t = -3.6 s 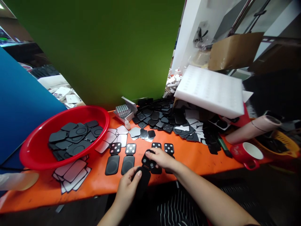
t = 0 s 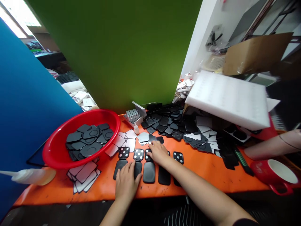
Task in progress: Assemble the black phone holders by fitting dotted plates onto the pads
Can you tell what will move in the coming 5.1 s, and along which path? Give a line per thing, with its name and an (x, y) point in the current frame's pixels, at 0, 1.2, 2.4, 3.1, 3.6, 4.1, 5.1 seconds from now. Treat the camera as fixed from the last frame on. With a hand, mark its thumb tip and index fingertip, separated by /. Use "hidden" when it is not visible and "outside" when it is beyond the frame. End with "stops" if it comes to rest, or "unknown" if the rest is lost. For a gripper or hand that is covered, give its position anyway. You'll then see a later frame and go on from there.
black hinged phone holder with dotted plate: (138, 164) (142, 174) (137, 165) stops
black hinged phone holder with dotted plate: (121, 163) (121, 163) (122, 162) (133, 178) (136, 177) (136, 175) (120, 166)
left hand: (138, 172)/(135, 160) (140, 173)/(143, 169) (126, 165)/(118, 157) (135, 177)/(135, 175) (137, 179)/(138, 174) (137, 179)/(138, 173) (117, 170)/(116, 165)
right hand: (147, 153)/(147, 149) (145, 153)/(146, 158) (154, 154)/(152, 156) (135, 164)/(137, 164) (138, 157)/(140, 163) (139, 157)/(140, 162) (164, 133)/(159, 128)

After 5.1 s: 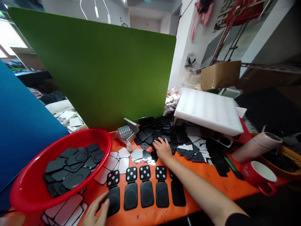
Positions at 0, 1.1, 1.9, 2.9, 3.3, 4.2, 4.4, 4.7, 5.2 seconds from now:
black hinged phone holder with dark plate: hidden (156, 196) (158, 204) (162, 209) (160, 208) (159, 188) (161, 191) (166, 199) (196, 190)
left hand: (109, 200)/(108, 193) (157, 202)/(157, 199) (150, 196)/(166, 203) (161, 213)/(162, 208) (160, 212)/(161, 209) (159, 206)/(159, 202) (160, 207)/(160, 204) (162, 215)/(164, 211) (174, 224)/(175, 217)
right hand: (158, 147)/(153, 143) (158, 179)/(158, 184) (159, 177)/(157, 182) (158, 180)/(159, 190) (158, 176)/(158, 184) (161, 185)/(161, 190) (165, 178)/(160, 176) (164, 181)/(163, 183) (191, 175)/(190, 172)

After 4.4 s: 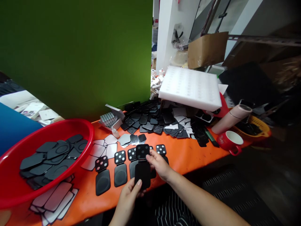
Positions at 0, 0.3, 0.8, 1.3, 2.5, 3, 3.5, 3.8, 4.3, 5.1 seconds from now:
black hinged phone holder with dark plate: (142, 167) (147, 172) (178, 161) (176, 158) (174, 154) stops
black hinged phone holder with ribbed pad: hidden hidden hidden hidden (141, 168) (142, 172) (142, 171) (142, 172) (142, 173) (147, 175)
left hand: (143, 180)/(145, 177) (146, 185)/(148, 182) (156, 190)/(158, 184) (145, 184)/(148, 179) (139, 169)/(139, 168) (135, 167)/(136, 167) (135, 169)/(134, 167) (136, 169)/(134, 167) (134, 168)/(134, 167) (141, 185)/(140, 168)
right hand: (147, 156)/(144, 155) (147, 158)/(146, 160) (174, 150)/(173, 148) (180, 147)/(180, 144) (151, 168)/(150, 168) (151, 174)/(147, 173) (148, 173)/(147, 172) (148, 173)/(147, 172) (148, 172)/(148, 173) (152, 153)/(150, 158)

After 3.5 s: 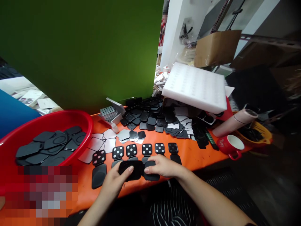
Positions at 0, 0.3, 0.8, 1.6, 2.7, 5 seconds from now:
black hinged phone holder with ribbed pad: (140, 169) (140, 170) (140, 171) (144, 174) (139, 170) (178, 161)
left hand: (133, 167)/(132, 165) (133, 167)/(132, 164) (132, 166)/(132, 164) (138, 184)/(138, 166) (129, 169)/(130, 162) (183, 166)/(181, 167)
right hand: (146, 172)/(145, 171) (146, 172)/(145, 171) (146, 171)/(146, 172) (151, 152)/(149, 157) (150, 154)/(149, 158) (280, 136)/(273, 133)

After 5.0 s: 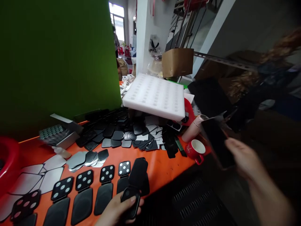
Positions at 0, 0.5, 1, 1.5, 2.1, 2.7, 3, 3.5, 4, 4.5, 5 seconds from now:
black hinged phone holder with ribbed pad: (135, 187) (111, 219) (104, 225) outside outside outside outside outside outside (63, 225) (69, 220)
black smartphone: (218, 143) (119, 189) (114, 193) (105, 189) (91, 200) (87, 200) (80, 200) (82, 196) (81, 198) (105, 154) (106, 150)
left hand: (137, 194)/(139, 194) (117, 225)/(121, 221) outside outside outside outside outside outside/(88, 225) outside outside/(77, 223) outside/(82, 220)
right hand: (224, 141)/(221, 138) (130, 177)/(127, 169) (128, 175)/(126, 169) (150, 156)/(143, 157) (126, 178)/(118, 183) (129, 176)/(113, 193) (130, 175)/(112, 190) (125, 175)/(104, 189) (104, 187)/(101, 192) (116, 151)/(117, 155) (118, 155)/(121, 154)

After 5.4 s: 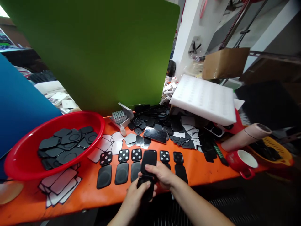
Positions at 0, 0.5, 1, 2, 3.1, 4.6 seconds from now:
black hinged phone holder with ribbed pad: (148, 173) (146, 175) (135, 183) (144, 177) (131, 175) (137, 177)
black smartphone: (156, 134) (156, 134) (156, 134) (156, 134) (151, 134) (137, 157)
left hand: (151, 180)/(151, 180) (148, 182)/(151, 181) (136, 194)/(135, 185) (143, 187)/(149, 183) (134, 180)/(138, 179) (144, 180)/(146, 176)
right hand: (146, 167)/(142, 166) (145, 169)/(140, 166) (140, 170)/(136, 174) (149, 157)/(148, 156) (156, 142)/(155, 130) (172, 147)/(168, 140)

